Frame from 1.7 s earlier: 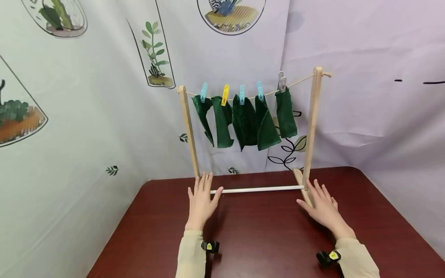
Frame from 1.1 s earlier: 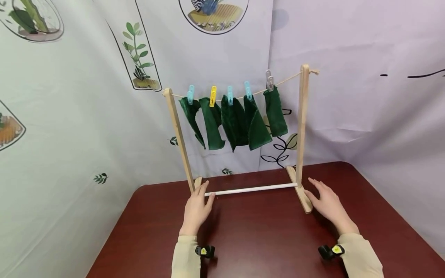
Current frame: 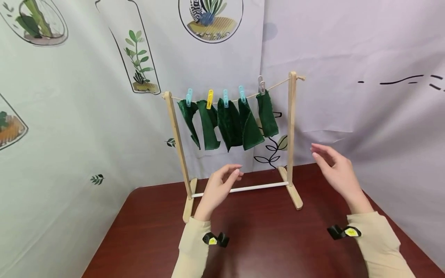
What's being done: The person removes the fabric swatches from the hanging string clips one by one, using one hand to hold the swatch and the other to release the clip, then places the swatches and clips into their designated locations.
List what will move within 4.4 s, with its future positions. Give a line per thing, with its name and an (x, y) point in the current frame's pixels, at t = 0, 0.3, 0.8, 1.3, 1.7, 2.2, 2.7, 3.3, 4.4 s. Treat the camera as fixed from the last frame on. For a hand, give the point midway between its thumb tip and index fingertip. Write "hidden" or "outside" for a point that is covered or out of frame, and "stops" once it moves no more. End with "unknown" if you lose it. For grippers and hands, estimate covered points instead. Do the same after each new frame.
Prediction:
narrow green fabric swatch: (267, 114) (267, 114) (267, 114) (267, 114) (267, 114) (267, 114) (265, 119) (266, 122) (260, 125)
left hand: (238, 171) (243, 152) (236, 125) (256, 115) (261, 113) (264, 110) (260, 110) (260, 111) (257, 110)
right hand: (311, 150) (305, 128) (295, 89) (279, 61) (268, 67) (258, 76) stops

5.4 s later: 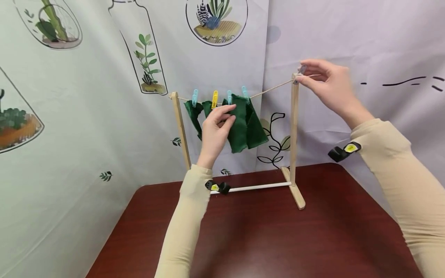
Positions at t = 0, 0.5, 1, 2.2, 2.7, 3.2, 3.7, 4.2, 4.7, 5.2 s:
narrow green fabric swatch: (238, 124) (202, 126) (172, 141) (169, 180) (168, 195) (165, 210) (167, 212) (173, 213) (176, 215) (179, 214)
gray clothespin: (298, 74) (327, 84) (339, 103) (339, 160) (338, 172) (338, 184) (341, 188) (332, 192) (326, 202) (325, 204)
left hand: (232, 110) (190, 112) (158, 128) (159, 170) (158, 186) (155, 202) (156, 204) (164, 205) (171, 207) (176, 208)
right hand: (297, 69) (328, 75) (341, 97) (341, 155) (340, 168) (341, 180) (343, 183) (332, 188) (322, 195) (320, 197)

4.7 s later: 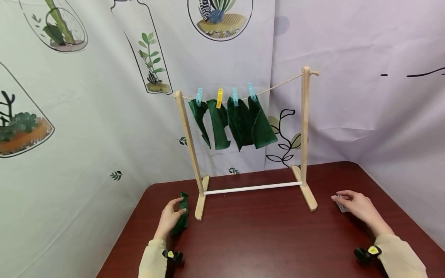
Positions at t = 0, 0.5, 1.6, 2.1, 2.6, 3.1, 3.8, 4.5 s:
left hand: (178, 206) (184, 208) (185, 207) (184, 208) (179, 207) (177, 201) (178, 193) (162, 190)
right hand: (336, 197) (334, 199) (332, 200) (332, 199) (333, 198) (339, 191) (335, 184) (343, 179)

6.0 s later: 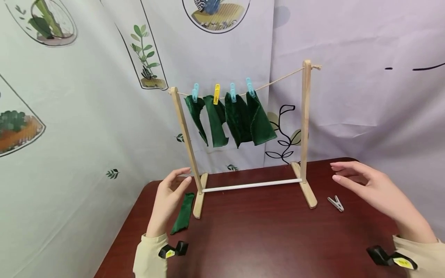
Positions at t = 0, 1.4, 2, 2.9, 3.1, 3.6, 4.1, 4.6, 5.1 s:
wide green fabric swatch: (261, 121) (261, 121) (261, 121) (260, 122) (260, 123) (259, 127) (259, 128) stops
left hand: (186, 176) (234, 129) (240, 117) (250, 119) (249, 122) (252, 126) (254, 128) (254, 130) (254, 133)
right hand: (334, 174) (298, 77) (278, 73) (265, 75) (267, 72) (252, 84) (243, 86) stops

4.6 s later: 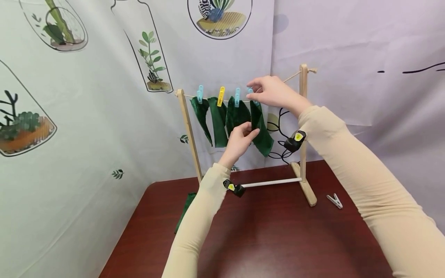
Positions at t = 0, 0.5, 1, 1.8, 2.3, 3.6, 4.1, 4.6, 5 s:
wide green fabric swatch: (261, 129) (261, 130) (261, 130) (257, 130) (259, 132) (248, 131) (242, 136) (223, 141) (204, 147)
light blue clothespin: (252, 95) (252, 97) (253, 95) (255, 96) (254, 97) (254, 90) (255, 88) (271, 94) (295, 107)
left hand: (255, 130) (255, 132) (255, 132) (249, 127) (252, 118) (243, 120) (237, 126) (218, 127) (195, 132)
right hand: (245, 89) (245, 90) (247, 91) (249, 92) (249, 93) (249, 84) (252, 81) (268, 86) (291, 99)

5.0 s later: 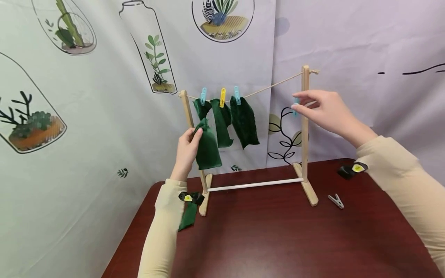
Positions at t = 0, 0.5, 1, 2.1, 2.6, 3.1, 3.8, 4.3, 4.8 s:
wide green fabric swatch: (207, 146) (179, 163) (160, 176) (162, 200) (167, 213) (167, 220) stops
light blue clothespin: (296, 107) (328, 126) (350, 142) (358, 186) (361, 200) (363, 210) (354, 208) (344, 207) (346, 207)
left hand: (198, 131) (168, 147) (147, 161) (156, 185) (162, 198) (163, 209) (164, 210) stops
right hand: (292, 100) (325, 119) (348, 134) (353, 178) (359, 193) (357, 204) (350, 203) (342, 202) (342, 200)

